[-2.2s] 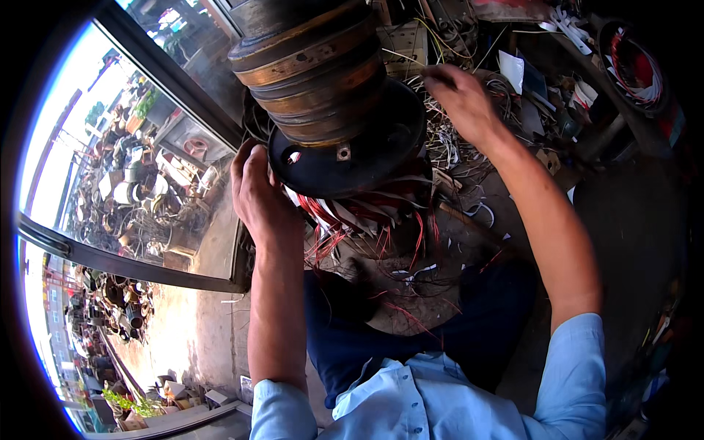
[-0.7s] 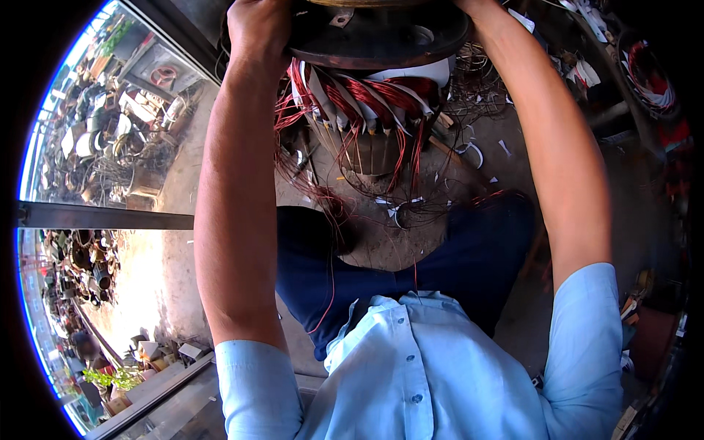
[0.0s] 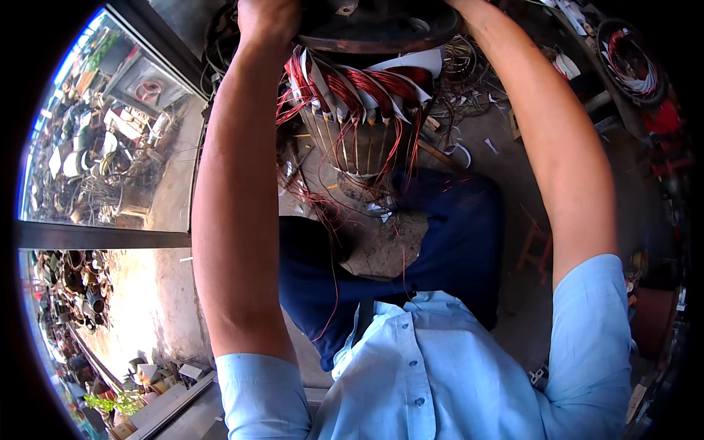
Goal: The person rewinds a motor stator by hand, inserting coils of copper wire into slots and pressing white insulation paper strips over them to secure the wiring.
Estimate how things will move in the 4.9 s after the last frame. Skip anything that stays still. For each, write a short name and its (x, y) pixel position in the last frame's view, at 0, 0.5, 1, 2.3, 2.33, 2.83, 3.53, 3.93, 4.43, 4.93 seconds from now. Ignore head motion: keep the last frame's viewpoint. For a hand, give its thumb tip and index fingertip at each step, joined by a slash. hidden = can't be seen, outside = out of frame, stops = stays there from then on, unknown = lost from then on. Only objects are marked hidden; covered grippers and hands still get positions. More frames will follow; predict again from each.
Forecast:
left hand: outside outside (283, 15)/outside (254, 52)/(255, 41) (269, 75)/(271, 61) (375, 66)/(381, 55) (369, 74)/(374, 58) (380, 82)/(387, 66) (377, 86)/(387, 67) (382, 97)/(379, 78)
right hand: (392, 1)/(389, 4) (393, 2)/(390, 5) outside (465, 33)/(457, 30) (476, 50)/(469, 43) (412, 77)/(412, 61) (417, 80)/(423, 78) (424, 100)/(429, 100) (429, 103)/(433, 102) (420, 107)/(424, 106)

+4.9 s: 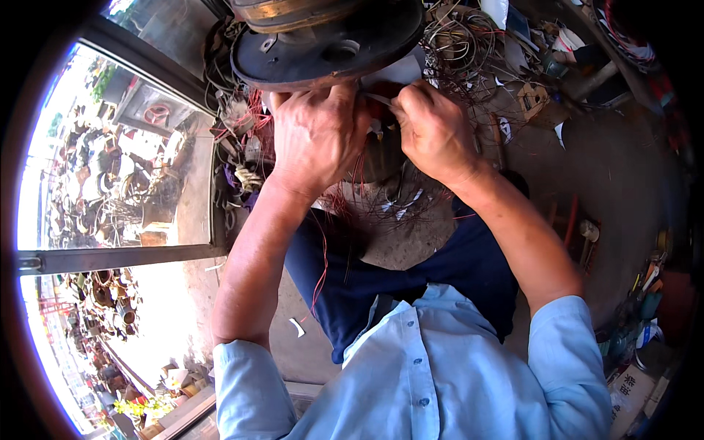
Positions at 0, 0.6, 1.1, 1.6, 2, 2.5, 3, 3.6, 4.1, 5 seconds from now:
left hand: (356, 104)/(350, 86) (354, 97)/(348, 78) (338, 90)/(337, 67) (346, 98)/(347, 81) (348, 97)/(346, 75) (350, 98)/(352, 80) (358, 102)/(342, 80) (371, 92)/(342, 67) (359, 75)/(332, 65) (340, 83)/(326, 81)
right hand: (400, 106)/(402, 106) (394, 142)/(400, 133) (395, 146)/(402, 131) (379, 103)/(377, 102) (379, 112)/(381, 108) (381, 116)/(387, 111) (395, 112)/(395, 105) (376, 158)/(370, 153) (352, 187)/(360, 174) (336, 175)/(347, 157)

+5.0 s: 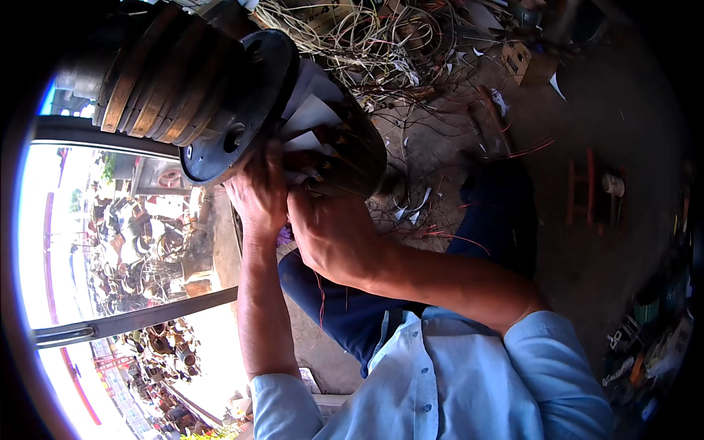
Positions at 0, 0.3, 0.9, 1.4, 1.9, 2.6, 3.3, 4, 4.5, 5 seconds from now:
left hand: (270, 142)/(266, 139) (267, 141)/(263, 135) (292, 144)/(283, 113) (299, 132)/(287, 111) (293, 138)/(288, 115) (296, 138)/(287, 121) (305, 151)/(287, 125) (284, 172)/(266, 144) (289, 175)/(272, 147) (283, 167)/(274, 141)
right hand: (293, 223)/(297, 205) (315, 243)/(305, 195) (363, 128)/(360, 120) (362, 200)/(361, 182) (323, 126)/(301, 101) (327, 123)/(319, 119) (330, 128)/(320, 121) (325, 135)/(319, 127) (294, 150)/(290, 136) (306, 134)/(285, 131)

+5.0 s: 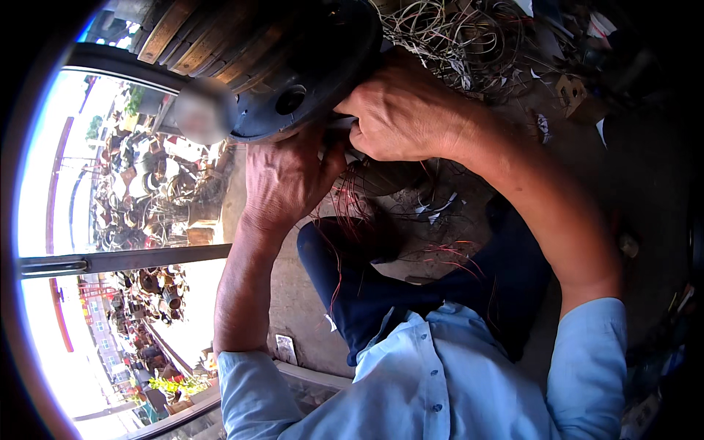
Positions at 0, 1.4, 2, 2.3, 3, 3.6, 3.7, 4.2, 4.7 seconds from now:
left hand: (333, 143)/(329, 113) (348, 142)/(335, 111) (360, 147)/(337, 106) (347, 145)/(344, 110) (355, 113)/(348, 98) (362, 111)/(357, 105) (358, 109)/(352, 97) (357, 118)/(349, 98) (376, 110)/(363, 97)
right hand: (365, 115)/(343, 105) (360, 123)/(336, 110) (363, 123)/(341, 109) (394, 110)/(384, 96) (415, 104)/(409, 102) (418, 104)/(413, 96) (415, 104)/(407, 96) (418, 105)/(401, 102) (413, 145)/(415, 131)

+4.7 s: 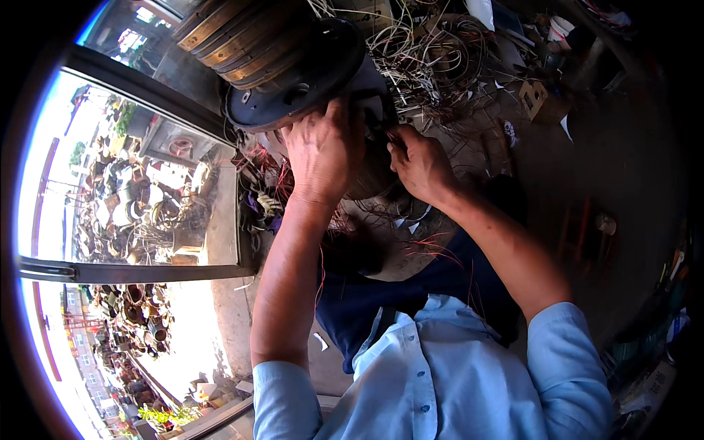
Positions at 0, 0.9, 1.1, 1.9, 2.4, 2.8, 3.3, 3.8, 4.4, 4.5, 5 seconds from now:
left hand: (356, 113)/(345, 103) (330, 123)/(325, 106) (326, 120)/(313, 101) (355, 116)/(340, 85) (352, 119)/(342, 99) (356, 123)/(336, 100) (359, 127)/(342, 107) (358, 118)/(336, 92) (358, 120)/(340, 106) (356, 125)/(339, 105) (359, 128)/(341, 101)
right hand: (388, 146)/(389, 135) (339, 133)/(346, 138) (363, 168)/(363, 148) (371, 93)/(361, 75) (372, 102)/(370, 94) (380, 94)/(379, 87) (380, 90)/(378, 84) (373, 90)/(365, 80) (375, 87)/(356, 76) (379, 89)/(361, 78) (384, 89)/(382, 83)

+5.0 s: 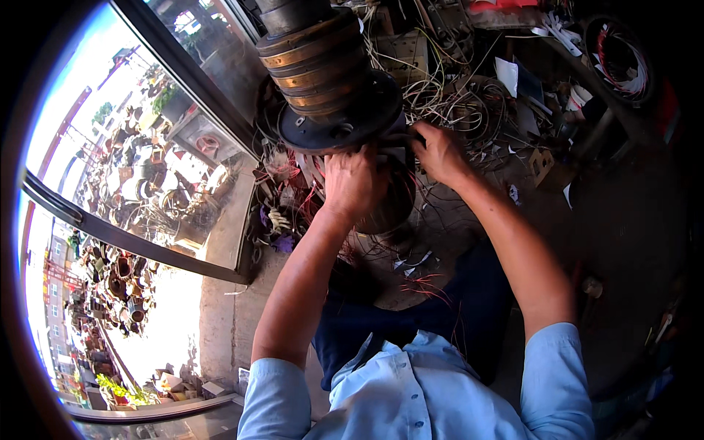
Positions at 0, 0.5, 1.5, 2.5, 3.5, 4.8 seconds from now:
motor core with red copper windings, black disc and brass rings: (343, 119) (343, 119) (350, 140) (357, 141) (360, 122) (360, 122)
left hand: (385, 169)/(375, 142) (379, 183)/(377, 157) (287, 112)/(285, 96) (287, 108)/(289, 87) (311, 176)/(315, 163) (367, 147)/(369, 135)
right hand: (412, 140)/(411, 134) (422, 147)/(424, 139) (365, 61)/(359, 64) (396, 77)/(386, 75) (424, 106)/(422, 102) (408, 147)/(407, 145)

